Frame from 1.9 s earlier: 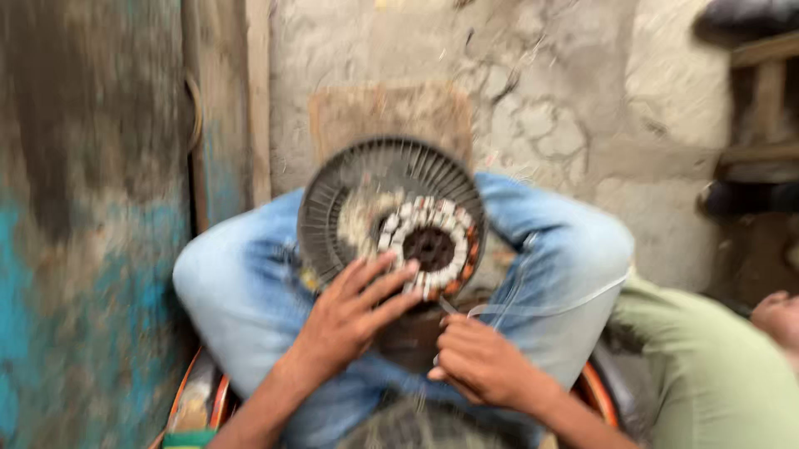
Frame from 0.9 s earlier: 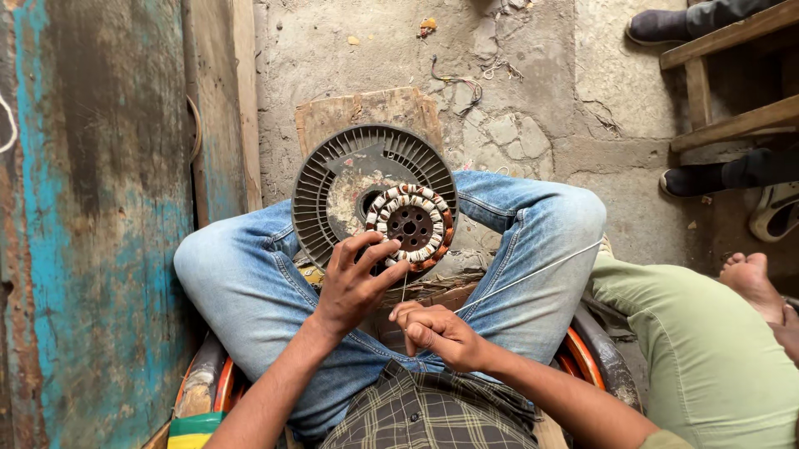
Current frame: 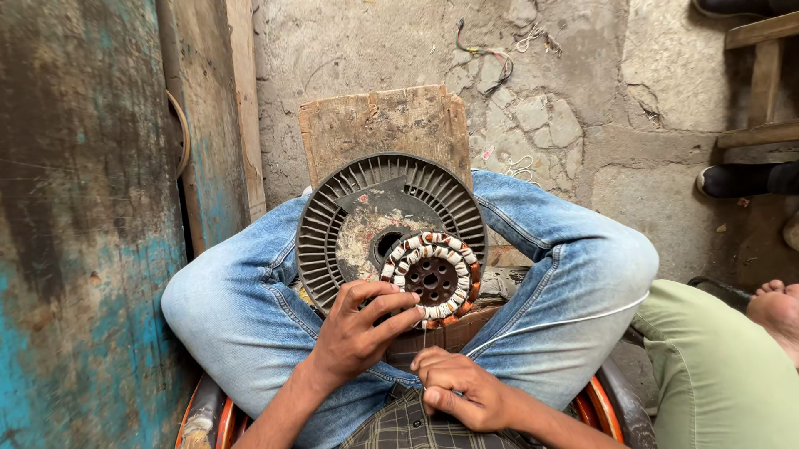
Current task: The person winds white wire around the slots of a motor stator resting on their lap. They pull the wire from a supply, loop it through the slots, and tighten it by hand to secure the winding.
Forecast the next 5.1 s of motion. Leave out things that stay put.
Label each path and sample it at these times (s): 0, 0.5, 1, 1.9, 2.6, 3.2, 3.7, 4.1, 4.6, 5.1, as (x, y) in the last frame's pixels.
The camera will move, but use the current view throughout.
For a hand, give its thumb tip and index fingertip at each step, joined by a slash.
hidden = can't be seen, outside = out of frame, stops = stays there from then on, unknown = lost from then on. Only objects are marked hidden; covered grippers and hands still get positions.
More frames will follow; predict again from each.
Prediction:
white wire: (549, 324) (546, 316) (546, 335) (557, 356) (555, 370) (557, 384) (456, 380) (460, 372) (463, 404) (372, 353)
round motor stator with copper coils: (431, 279) (419, 266) (421, 298) (437, 332) (443, 346) (438, 351) stops
left hand: (403, 327)/(418, 314) (401, 326)/(412, 309) (400, 339)/(410, 324) (401, 329)/(423, 326) (404, 333)/(426, 331) (409, 339)/(426, 333) (442, 417)/(445, 381) (418, 408)/(421, 403) outside/(438, 413) (367, 394)/(333, 351)
right hand: (426, 394)/(440, 410) (420, 390)/(436, 401) (418, 412)/(435, 421) (416, 414)/(431, 413) (425, 422)/(431, 425) outside/(425, 443) (463, 388)/(463, 380) (518, 363)/(522, 351) outside/(457, 433) (489, 394)/(484, 393)

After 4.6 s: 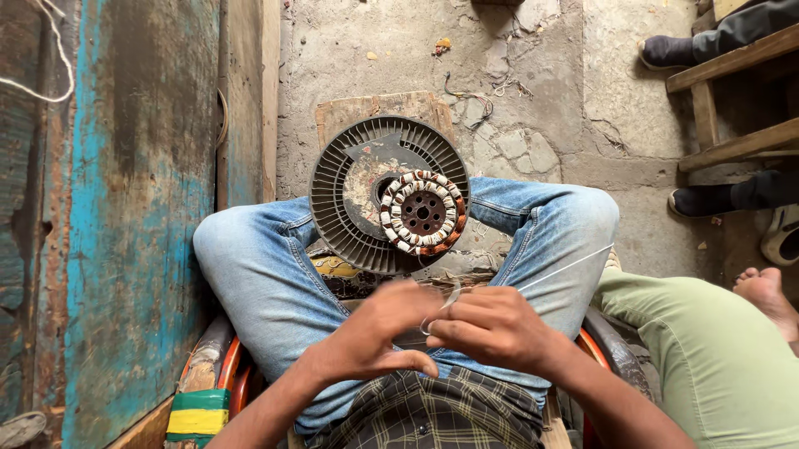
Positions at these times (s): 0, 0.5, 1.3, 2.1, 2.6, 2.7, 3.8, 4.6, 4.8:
white wire: (449, 299) (370, 247) (367, 258) (366, 212) (368, 206) (373, 249) (393, 253) (365, 224) (404, 252)
left hand: (424, 354)/(429, 313) (366, 285)/(338, 240) (351, 289)/(375, 294) (294, 239)/(281, 210) (270, 222)/(249, 205) (380, 294)/(368, 253) (400, 317)/(394, 278) (205, 211)/(210, 206) (373, 296)/(358, 255)
right hand: (440, 338)/(446, 324) (472, 290)/(467, 287) (467, 300)/(462, 292) (500, 251)/(500, 247) (496, 237)/(492, 237) (454, 282)/(453, 281) (444, 312)/(449, 301) (512, 241)/(511, 234) (452, 301)/(456, 295)

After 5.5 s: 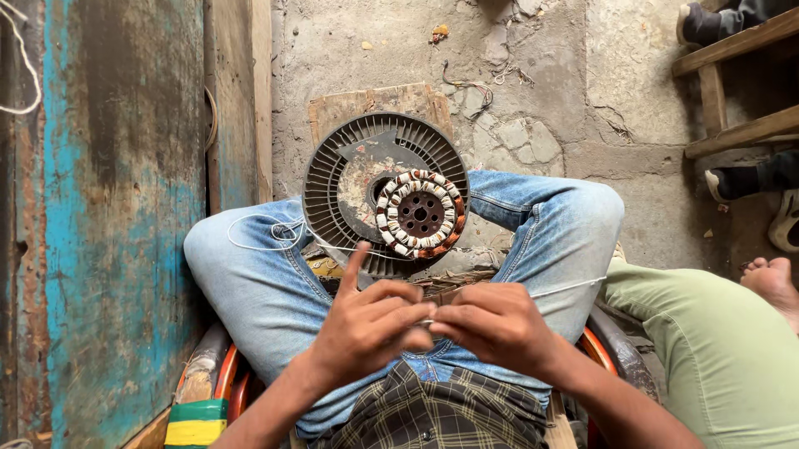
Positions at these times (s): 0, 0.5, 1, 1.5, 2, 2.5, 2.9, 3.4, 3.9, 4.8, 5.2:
white wire: (427, 322) (401, 241) (364, 226) (356, 228) (306, 229) (341, 257) (401, 298) (377, 288) (335, 247) (333, 242) (330, 242)
left hand: (420, 330)/(418, 304) (348, 265)/(343, 241) (278, 220)/(274, 208) (260, 224)/(270, 223) (333, 271)/(352, 267) (432, 346)/(440, 316) (394, 318)/(403, 316) (445, 402)/(434, 373) (438, 300)/(436, 282) (407, 270)/(405, 270) (405, 266)/(400, 249)
right hand: (440, 323)/(445, 310) (446, 305)/(453, 295) (498, 257)/(503, 250) (492, 263)/(496, 255) (471, 286)/(477, 278) (447, 325)/(448, 312) (496, 251)/(494, 239) (553, 207)/(551, 186) (460, 289)/(454, 278) (452, 267)/(455, 255) (449, 265)/(463, 269)

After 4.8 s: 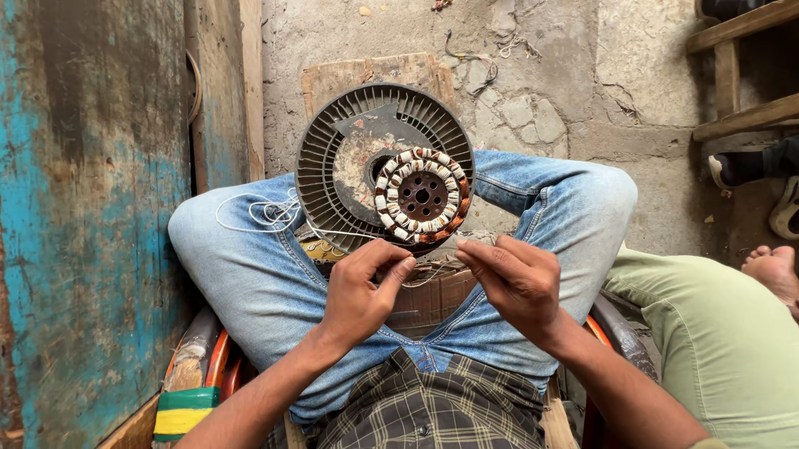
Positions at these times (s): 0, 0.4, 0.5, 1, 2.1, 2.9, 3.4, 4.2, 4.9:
white wire: (331, 232) (327, 232) (326, 233) (324, 233) (318, 233) (325, 237) (438, 284) (455, 237) (428, 243)
left hand: (409, 261)/(406, 261) (407, 257)/(401, 240) (405, 255)/(401, 238) (405, 256)/(401, 248) (413, 259)/(423, 246) (415, 276)/(416, 262) (446, 377)/(451, 368) (414, 320)/(424, 323) (416, 295)/(418, 299)
right hand: (456, 259)/(460, 247) (454, 257)/(468, 261) (458, 251)/(470, 257) (463, 249)/(474, 258) (439, 219)/(448, 216) (430, 249)/(427, 232) (455, 319)/(441, 295) (678, 203)/(694, 177) (642, 190)/(672, 162)

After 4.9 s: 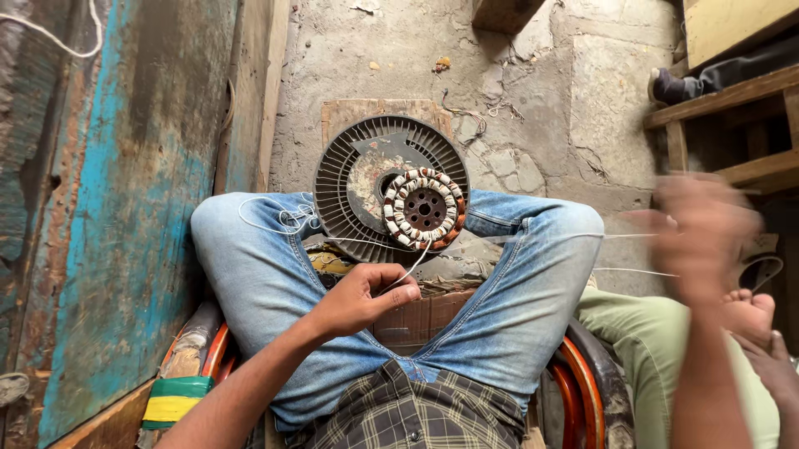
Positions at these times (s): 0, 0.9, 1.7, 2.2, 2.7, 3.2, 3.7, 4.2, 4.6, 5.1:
white wire: (427, 251) (407, 253) (480, 235) (478, 237) (458, 243) (437, 254) (412, 238) (448, 258) (498, 249) (503, 240)
left hand: (415, 293)/(415, 299) (404, 286)/(410, 289) (406, 276)/(408, 285) (393, 268)/(401, 280) (359, 227)/(381, 231) (365, 229)/(386, 226) (390, 257)/(400, 263) (402, 273)/(409, 277) (398, 279)/(406, 283) (386, 278)/(399, 280)
right hand: (614, 216)/(639, 193) (568, 240)/(560, 231) (600, 205)/(606, 177) (633, 208)/(624, 207) (461, 287)/(459, 278) (445, 287)/(458, 275) (571, 254)/(565, 241) (498, 278)/(488, 263) (667, 221)/(687, 195) (689, 236)/(704, 204)

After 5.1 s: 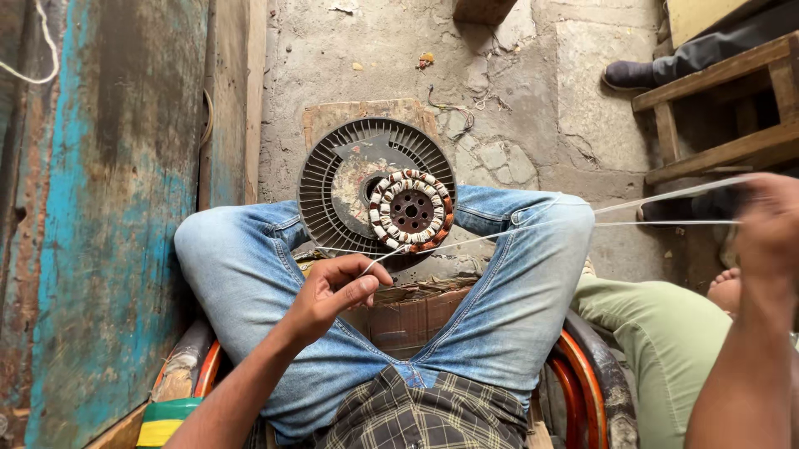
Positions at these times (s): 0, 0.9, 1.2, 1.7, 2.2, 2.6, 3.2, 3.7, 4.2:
white wire: (487, 237) (458, 246) (480, 239) (398, 249) (398, 265) (390, 269) (400, 264) (403, 258) (404, 256)
left hand: (371, 284)/(385, 285) (345, 292)/(359, 294) (312, 270)/(329, 277) (332, 283)/(349, 290) (362, 275)/(382, 276) (358, 273)/(380, 276) (384, 284)/(403, 289) (371, 266)/(396, 267) (377, 232)/(389, 223)
right hand: (670, 220)/(683, 187) (512, 251)/(507, 212) (579, 240)/(574, 217) (513, 257)/(497, 250) (425, 260)/(425, 247) (418, 257)/(407, 245) (420, 256)/(412, 241) (416, 280)/(407, 261) (418, 267)/(418, 263)

